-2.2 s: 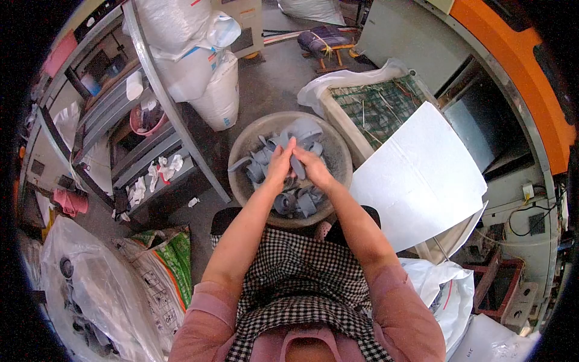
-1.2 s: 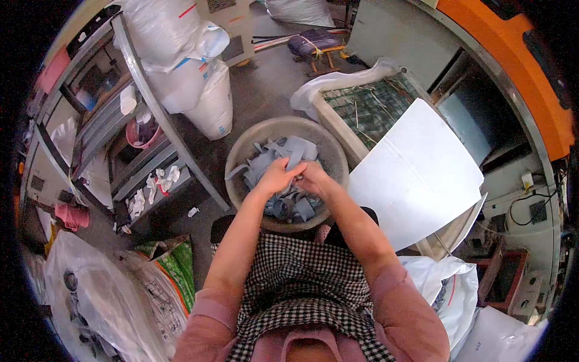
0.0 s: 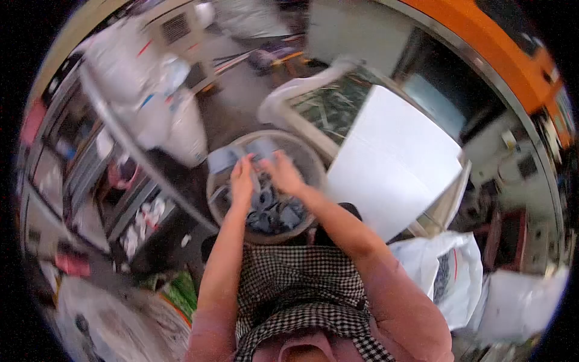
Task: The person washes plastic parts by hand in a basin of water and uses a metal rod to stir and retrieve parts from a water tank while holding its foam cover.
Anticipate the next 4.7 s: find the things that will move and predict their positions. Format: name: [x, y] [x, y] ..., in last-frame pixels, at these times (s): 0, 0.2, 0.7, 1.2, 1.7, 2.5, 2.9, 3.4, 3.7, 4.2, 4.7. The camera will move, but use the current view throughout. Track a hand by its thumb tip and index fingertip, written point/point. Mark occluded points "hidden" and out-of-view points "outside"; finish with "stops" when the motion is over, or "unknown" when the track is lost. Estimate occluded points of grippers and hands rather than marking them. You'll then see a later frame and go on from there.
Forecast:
white foam cover sheet: [394, 163] [394, 163] [394, 166] [368, 191] [364, 199] [370, 197] [381, 199] [384, 200] [384, 201] [383, 200] [380, 197]
long metal rod: [433, 220] [433, 220] [433, 220] [433, 220] [425, 208] [424, 196] [471, 210] [483, 225] [490, 224] [470, 216] [454, 190]
bunch of gray plastic parts: [242, 155] [286, 149] [515, 151] [462, 166] [442, 158] [442, 158] [457, 167] [457, 172] [455, 172] [458, 171] [441, 156]
left hand: [242, 157]/[253, 162] [283, 149]/[293, 153] [435, 147]/[446, 122] [413, 182]/[420, 179] [406, 191]/[415, 185] [410, 192]/[416, 187] [412, 196]/[421, 192] [417, 197]/[423, 193] [418, 198]/[423, 195] [415, 197]/[421, 194] [416, 192]/[419, 191]
right hand: [262, 163]/[270, 155] [291, 165]/[304, 146] [488, 159]/[499, 157] [444, 180]/[449, 172] [432, 218]/[432, 216] [440, 217]/[438, 214] [500, 239]/[498, 231] [501, 259]/[499, 252] [501, 258]/[501, 251] [479, 243]/[478, 246] [463, 214]/[463, 215]

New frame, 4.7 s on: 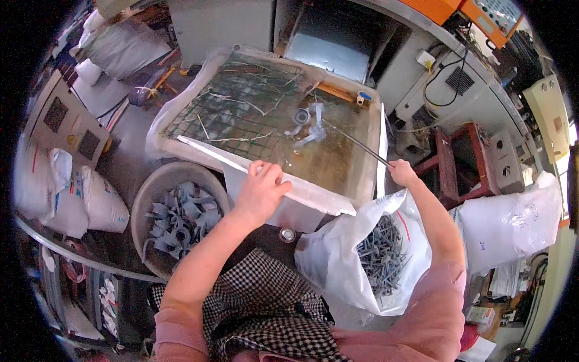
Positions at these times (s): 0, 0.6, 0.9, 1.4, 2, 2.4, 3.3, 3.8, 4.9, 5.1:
white foam cover sheet: [276, 193] [276, 188] [275, 188] [275, 185] [275, 186] [276, 187] [277, 188] [275, 185] [272, 176] [272, 177]
long metal rod: [364, 147] [342, 142] [351, 132] [324, 131] [345, 148] [330, 145] [372, 150] [357, 144] [309, 129] [305, 131]
bunch of gray plastic parts: [309, 126] [305, 124] [302, 124] [293, 120] [286, 113] [293, 115] [301, 116] [293, 113] hidden hidden
right hand: [389, 167]/[390, 168] [381, 162]/[378, 157] [393, 163]/[390, 157] [344, 149]/[345, 144] [385, 164]/[381, 158] [361, 166]/[359, 162] [417, 185]/[413, 177] [394, 165]/[392, 163] [331, 148]/[329, 148] [317, 142]/[316, 142]

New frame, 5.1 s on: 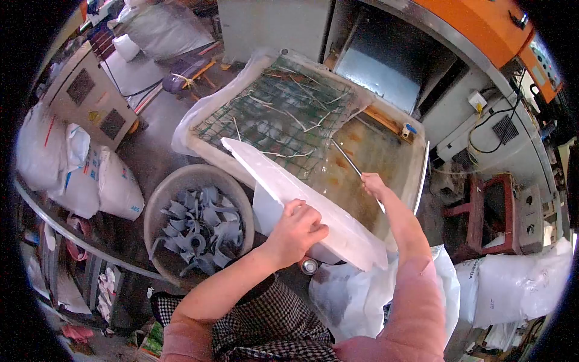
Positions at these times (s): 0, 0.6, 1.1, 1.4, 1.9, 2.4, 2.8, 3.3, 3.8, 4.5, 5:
white foam cover sheet: [306, 205] [303, 210] [302, 214] [303, 212] [301, 210] [300, 206] [310, 191] [322, 180] stops
long metal rod: [353, 167] [395, 179] [383, 207] [367, 198] [386, 200] [360, 188] hidden hidden hidden hidden hidden
left hand: [318, 238]/[323, 231] [318, 245]/[326, 239] [313, 251]/[325, 246] [313, 248]/[322, 243] [316, 248]/[324, 243] [320, 244]/[324, 240] [321, 249]/[334, 221] [171, 286]/[167, 279] [180, 267]/[177, 256] [160, 242]/[159, 239] [154, 249]/[146, 241]
right hand: [360, 176]/[357, 175] [438, 210]/[436, 205] [425, 229]/[422, 224] [399, 219]/[398, 215] [429, 216]/[425, 212] [390, 205]/[389, 199] [380, 208]/[377, 202] [449, 129]/[451, 119] [203, 229]/[194, 226] [222, 213]/[220, 204] [191, 202]/[202, 182]

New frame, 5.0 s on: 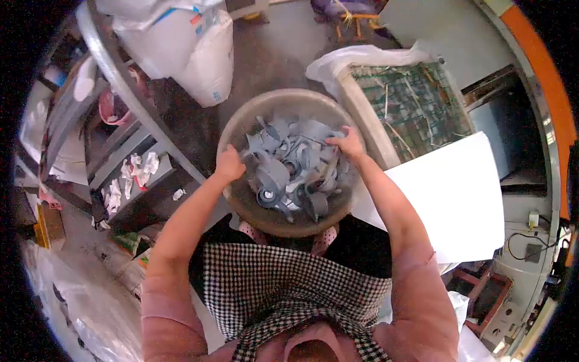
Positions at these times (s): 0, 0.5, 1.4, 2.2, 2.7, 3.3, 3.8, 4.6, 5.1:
bunch of gray plastic parts: hidden [247, 171] [264, 166] [250, 165] [249, 151] hidden hidden hidden hidden
gray plastic ring with curved handle: hidden [322, 145] [333, 119] [335, 123] [336, 122] [326, 134] [295, 157] [243, 142] [57, 286]
gray plastic ring with curved handle: hidden [369, 160] [378, 144] [382, 147] [383, 148] [378, 155] [350, 148] [374, 139] [387, 178]
left hand: [241, 162]/[233, 147] [274, 157]/[269, 164] [305, 155]/[307, 153] [274, 139]/[288, 151] [292, 147]/[286, 136] unknown
right hand: [327, 141]/[344, 127] [336, 145]/[357, 124] [337, 139]/[357, 114] [329, 142]/[345, 138] [332, 141]/[348, 136] [327, 154]/[340, 145] [301, 182]/[318, 148] [386, 138]/[377, 127] [407, 176]/[404, 167]

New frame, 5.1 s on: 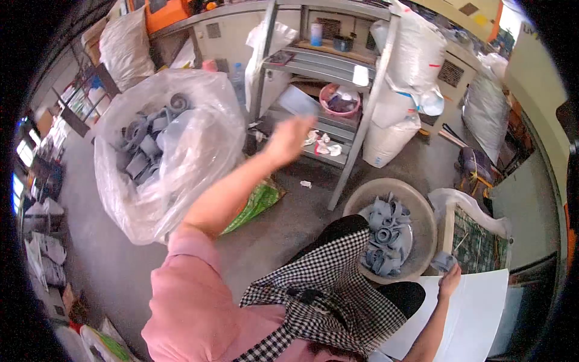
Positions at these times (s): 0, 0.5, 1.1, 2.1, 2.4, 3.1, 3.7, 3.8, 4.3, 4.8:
gray plastic ring with curved handle: [298, 102] [266, 104] [389, 162] [428, 199] [430, 203] [409, 209] [406, 215] [403, 216] [403, 204] [417, 202]
gray plastic ring with curved handle: [443, 262] [454, 244] [450, 217] [449, 222] [447, 223] [438, 232] [438, 232] [432, 228] [431, 223] [442, 236]
left hand: [303, 127]/[306, 125] [255, 100]/[263, 122] [396, 169]/[394, 185] [424, 198]/[421, 216] [426, 202]/[422, 219] [424, 224]/[416, 224] [416, 216]/[410, 230] [418, 212]/[420, 227] [412, 200]/[414, 217] [430, 218]/[425, 227]
right hand: [455, 265]/[455, 263] [459, 257]/[466, 251] [454, 227]/[441, 225] [446, 231]/[434, 235] [444, 233]/[432, 237] [429, 234]/[423, 228] [416, 241]/[416, 238] [406, 245]/[410, 236] [408, 245]/[412, 235] [411, 244]/[417, 236]

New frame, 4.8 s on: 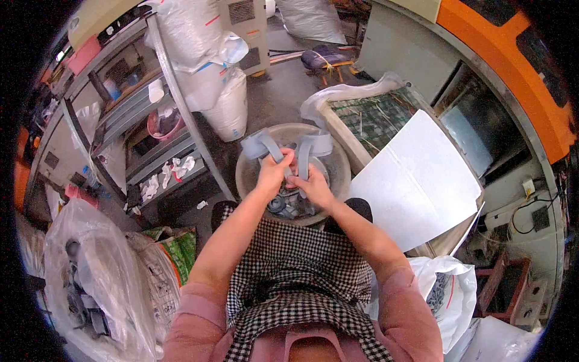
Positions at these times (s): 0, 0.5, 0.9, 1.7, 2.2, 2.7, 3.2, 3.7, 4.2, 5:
white foam cover sheet: [418, 183] [418, 183] [418, 183] [418, 183] [416, 198] [389, 205] [388, 205] [385, 203] [385, 202] [394, 201]
long metal rod: hidden hidden hidden hidden [471, 238] [471, 238] [471, 238] [471, 238] [473, 227] [475, 211]
gray plastic ring with curved handle: [260, 145] [248, 154] [258, 151] [454, 153] [475, 206] [423, 194] [405, 197] [400, 192] hidden hidden
gray plastic ring with curved handle: [313, 147] [312, 144] [315, 146] [474, 169] [489, 201] [435, 185] [423, 203] [427, 197] [412, 183] hidden
left hand: [282, 145]/[289, 155] [260, 144]/[274, 161] [270, 142]/[282, 161] [453, 181]/[448, 186] [451, 196]/[459, 189] [425, 215]/[432, 211] [419, 216]/[426, 210] [418, 216]/[425, 213] [419, 217]/[425, 214] [424, 213]/[430, 208]
right hand: [290, 180]/[290, 168] [307, 164]/[306, 171] [309, 163]/[307, 173] [455, 185]/[465, 177] [472, 213]/[479, 208] [424, 202]/[426, 197] [416, 217]/[415, 217] [415, 205]/[415, 205] [398, 195]/[398, 192] [477, 235]/[477, 231]

